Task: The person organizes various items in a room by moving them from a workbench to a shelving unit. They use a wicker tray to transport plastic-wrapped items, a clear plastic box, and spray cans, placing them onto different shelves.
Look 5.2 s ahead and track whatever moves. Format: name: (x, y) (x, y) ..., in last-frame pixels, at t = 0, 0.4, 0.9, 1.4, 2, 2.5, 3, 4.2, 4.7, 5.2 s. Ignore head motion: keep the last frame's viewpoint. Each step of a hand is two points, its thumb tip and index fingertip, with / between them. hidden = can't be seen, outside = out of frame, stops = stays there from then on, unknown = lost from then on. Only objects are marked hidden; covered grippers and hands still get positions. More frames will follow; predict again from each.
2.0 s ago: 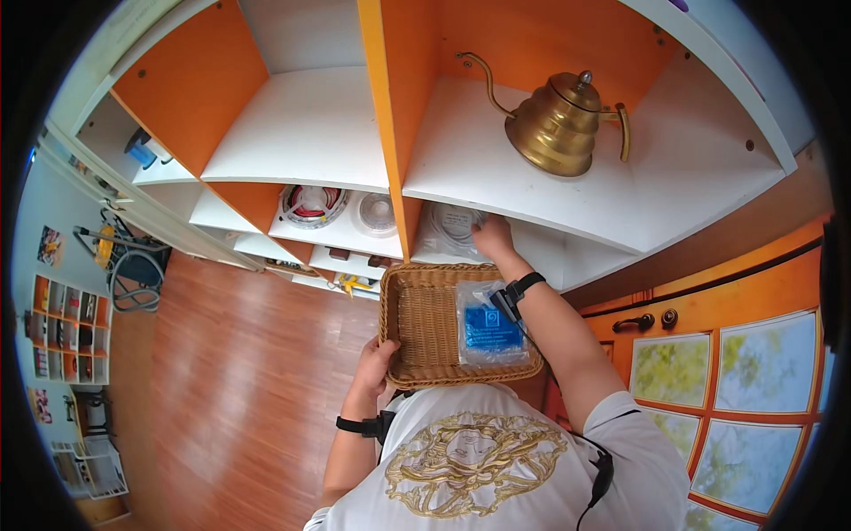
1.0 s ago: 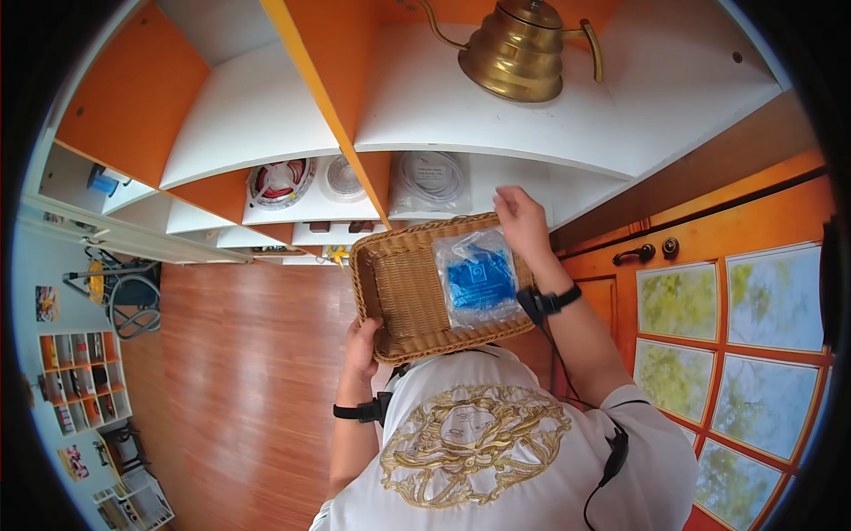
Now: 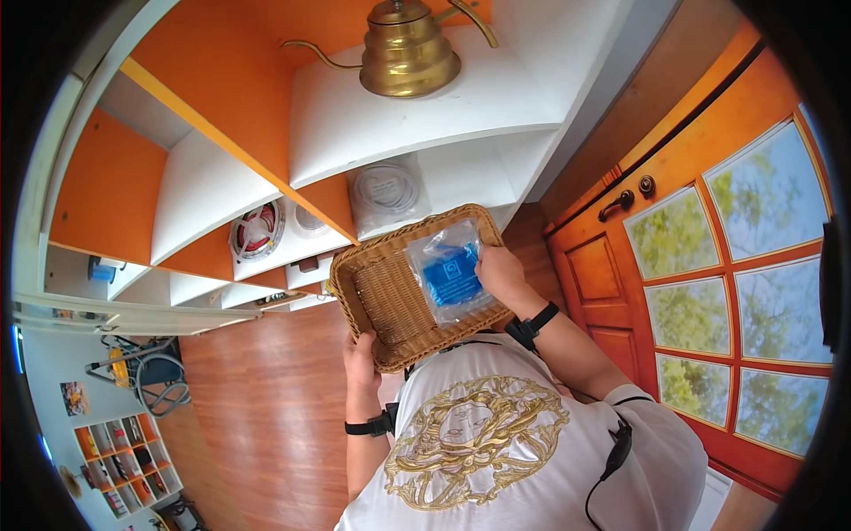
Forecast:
wicker tray: (420, 285) (413, 288) (415, 285) (409, 292) (386, 304) (385, 300) (387, 295) (376, 296) (377, 293) (368, 304)
bagged blue cable: (451, 273) (435, 276) (439, 274) (458, 215) (470, 178) (467, 179) (465, 175) (467, 174) (467, 174) hidden
bagged blue cable: hidden hidden hidden (392, 255) (392, 255) (392, 255) (392, 255) (370, 275) (383, 276) (462, 180)
left hand: (370, 331)/(372, 320) (367, 338)/(370, 326) (365, 333)/(367, 320) (357, 338)/(360, 325) (339, 360)/(341, 348) (338, 357)/(341, 347) (339, 352)/(342, 340) (338, 354)/(340, 342) (336, 353)/(337, 341) (326, 364)/(327, 351)
right hand: (481, 264)/(484, 263) (462, 269)/(468, 264) (450, 271)/(452, 262) (479, 204)/(475, 202) (483, 158)/(493, 152) (472, 203)/(479, 183) (475, 186)/(482, 166) (420, 246)/(421, 236) (427, 264)/(426, 252) (495, 159)/(497, 154)

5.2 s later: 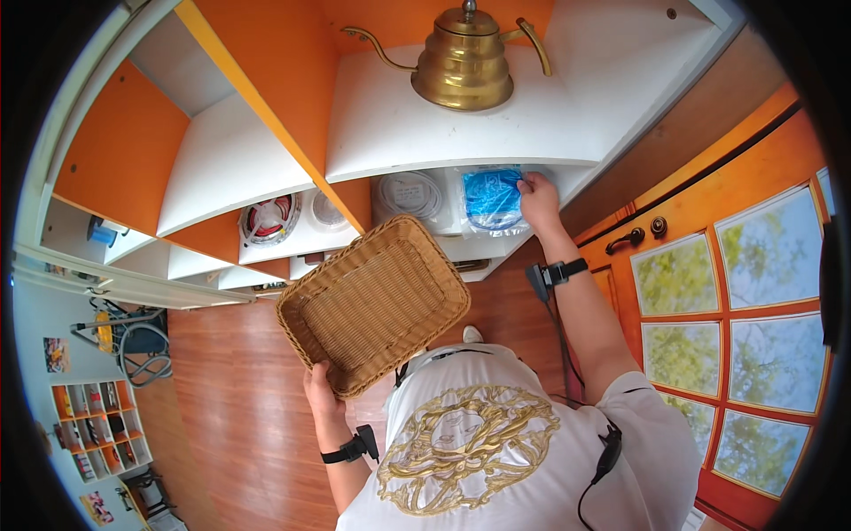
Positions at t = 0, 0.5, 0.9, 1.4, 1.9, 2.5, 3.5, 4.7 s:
wicker tray: (374, 307) (367, 316) (365, 318) (364, 320) (361, 321) (346, 329) (325, 441) outside
bagged blue cable: (492, 199) (492, 192) (482, 194) (483, 194) (481, 193) (462, 197) (453, 250) hidden
left hand: (324, 362)/(325, 349) (321, 376)/(322, 363) (321, 379)/(323, 367) (319, 379)/(321, 366) (316, 377)/(317, 366) (309, 389)/(312, 376) (349, 495)/(348, 483) outside
right hand: (518, 181)/(521, 175) (515, 173)/(517, 173) (492, 197)/(499, 177) (490, 205)/(510, 189) (483, 220)/(503, 198) (478, 215)/(492, 196) (323, 378)/(315, 368) outside

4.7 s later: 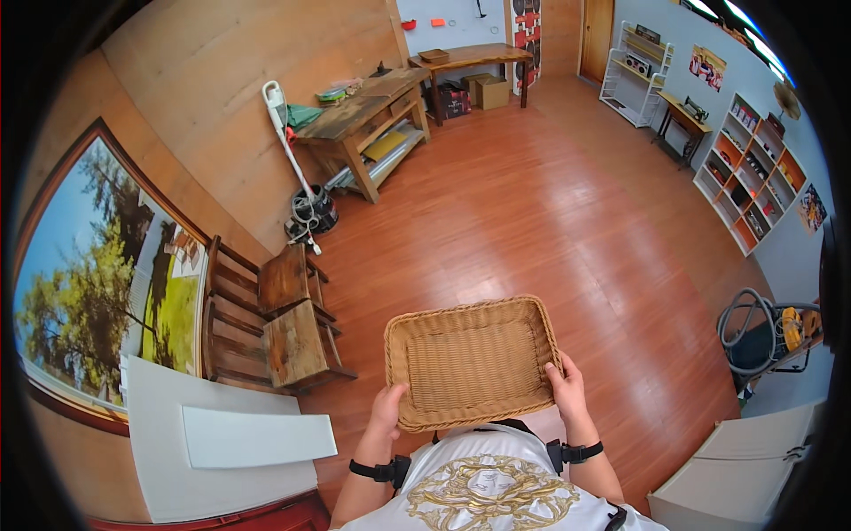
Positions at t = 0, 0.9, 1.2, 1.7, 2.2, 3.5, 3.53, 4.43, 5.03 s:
wicker tray: (471, 362) (458, 250) (448, 201) (419, 189) (395, 149) (381, 111) (381, 111) (367, 111) (357, 113)
left hand: (403, 384)/(412, 380) (404, 276)/(413, 278) (398, 223)/(407, 226) (376, 212)/(384, 217) (359, 171)/(366, 176) (355, 128)/(358, 130) (355, 128)/(358, 131) (355, 130)/(355, 132) (345, 128)/(345, 131)
right hand: (548, 364)/(548, 350) (520, 247)/(520, 239) (505, 198)/(507, 192) (469, 178)/(470, 175) (435, 135)/(436, 134) (411, 100)/(412, 100) (410, 100)/(411, 101) (386, 97)/(384, 98) (378, 97)/(380, 98)

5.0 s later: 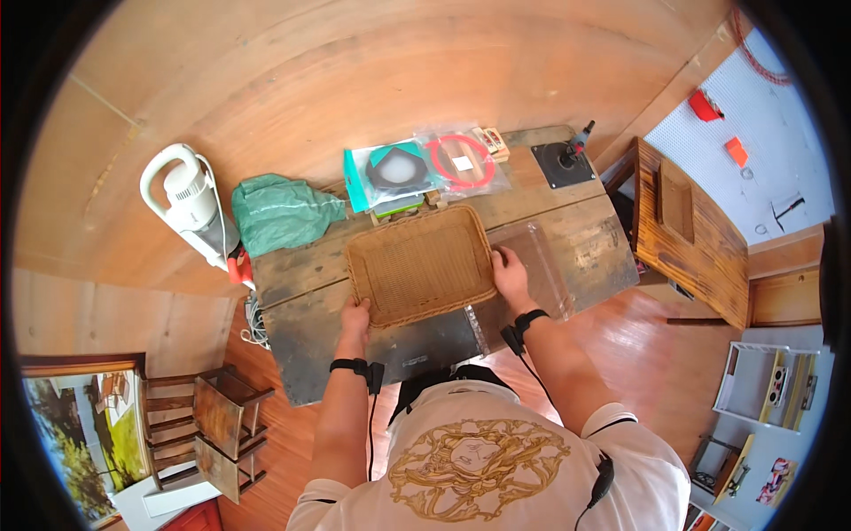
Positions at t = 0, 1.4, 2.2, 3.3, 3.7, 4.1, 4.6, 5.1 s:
teal bag with black cable: (391, 173) (387, 172) (366, 261) (376, 264) stops
bagged red cable: (461, 162) (461, 162) (461, 162) (461, 162) (463, 166) (466, 172) (442, 255) (436, 286)
left hand: (368, 298)/(369, 293) (358, 199)/(357, 195) (316, 256)/(318, 253) (411, 223)/(398, 218) (446, 186)/(431, 188) (453, 178)/(453, 178) (418, 260)/(421, 250) (366, 291)/(356, 282)
right hand: (499, 255)/(503, 248) (512, 283)/(533, 265) (512, 279)/(533, 262) (509, 281)/(531, 265) (507, 283)/(531, 266) (507, 283)/(530, 266) (510, 280)/(532, 263) (512, 276)/(532, 261)

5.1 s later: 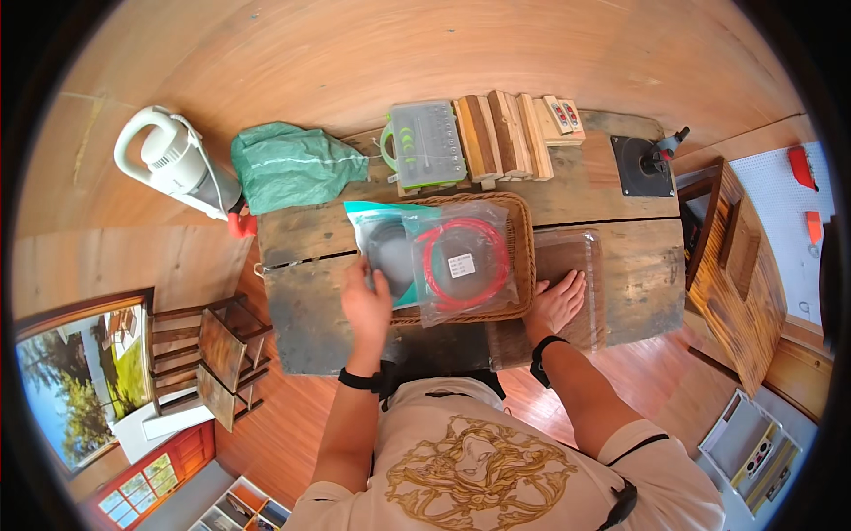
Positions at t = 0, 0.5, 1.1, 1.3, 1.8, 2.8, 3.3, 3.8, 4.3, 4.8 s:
wicker tray: (449, 259) (450, 259) (428, 290) (394, 328) (334, 423) (323, 507) (319, 525) outside outside outside
left hand: (376, 274)/(366, 260) (372, 278)/(375, 275) (372, 349)/(367, 325) (358, 404)/(346, 382) (366, 490)/(348, 481) outside outside outside outside outside

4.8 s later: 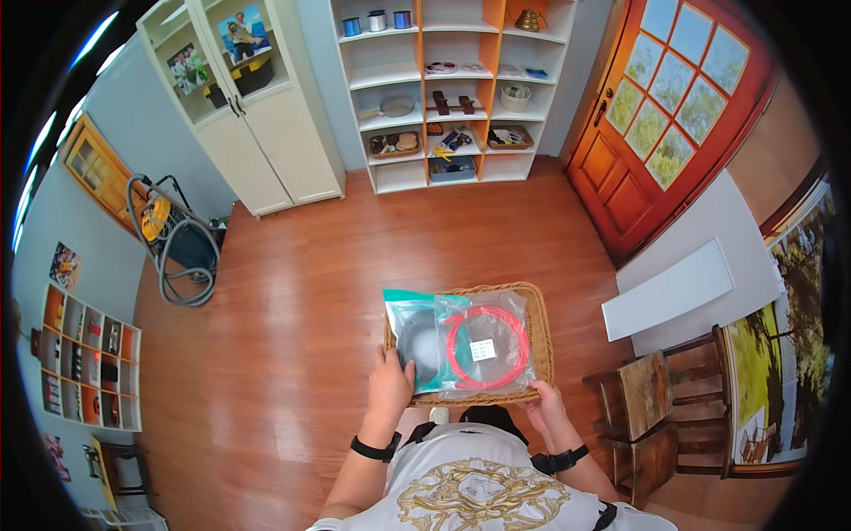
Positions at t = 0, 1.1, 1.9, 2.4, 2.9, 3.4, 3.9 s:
wicker tray: (468, 344) (437, 223) (416, 159) (403, 143) (401, 110) (411, 113) (434, 113)
teal bag with black cable: (424, 342) (424, 342) (424, 342) (424, 342) (367, 136) (364, 120) (371, 87)
left hand: (410, 363)/(394, 350) (397, 244)/(392, 255) (382, 174)/(375, 182) (374, 158)/(368, 167) (364, 116)/(356, 120) (362, 92)/(355, 95) (358, 90)/(356, 95)
right hand: (531, 382)/(524, 368) (493, 229)/(486, 228) (457, 166)/(455, 165) (440, 142)/(438, 142) (440, 116)/(434, 117) (449, 119)/(443, 122) (468, 120)/(464, 123)

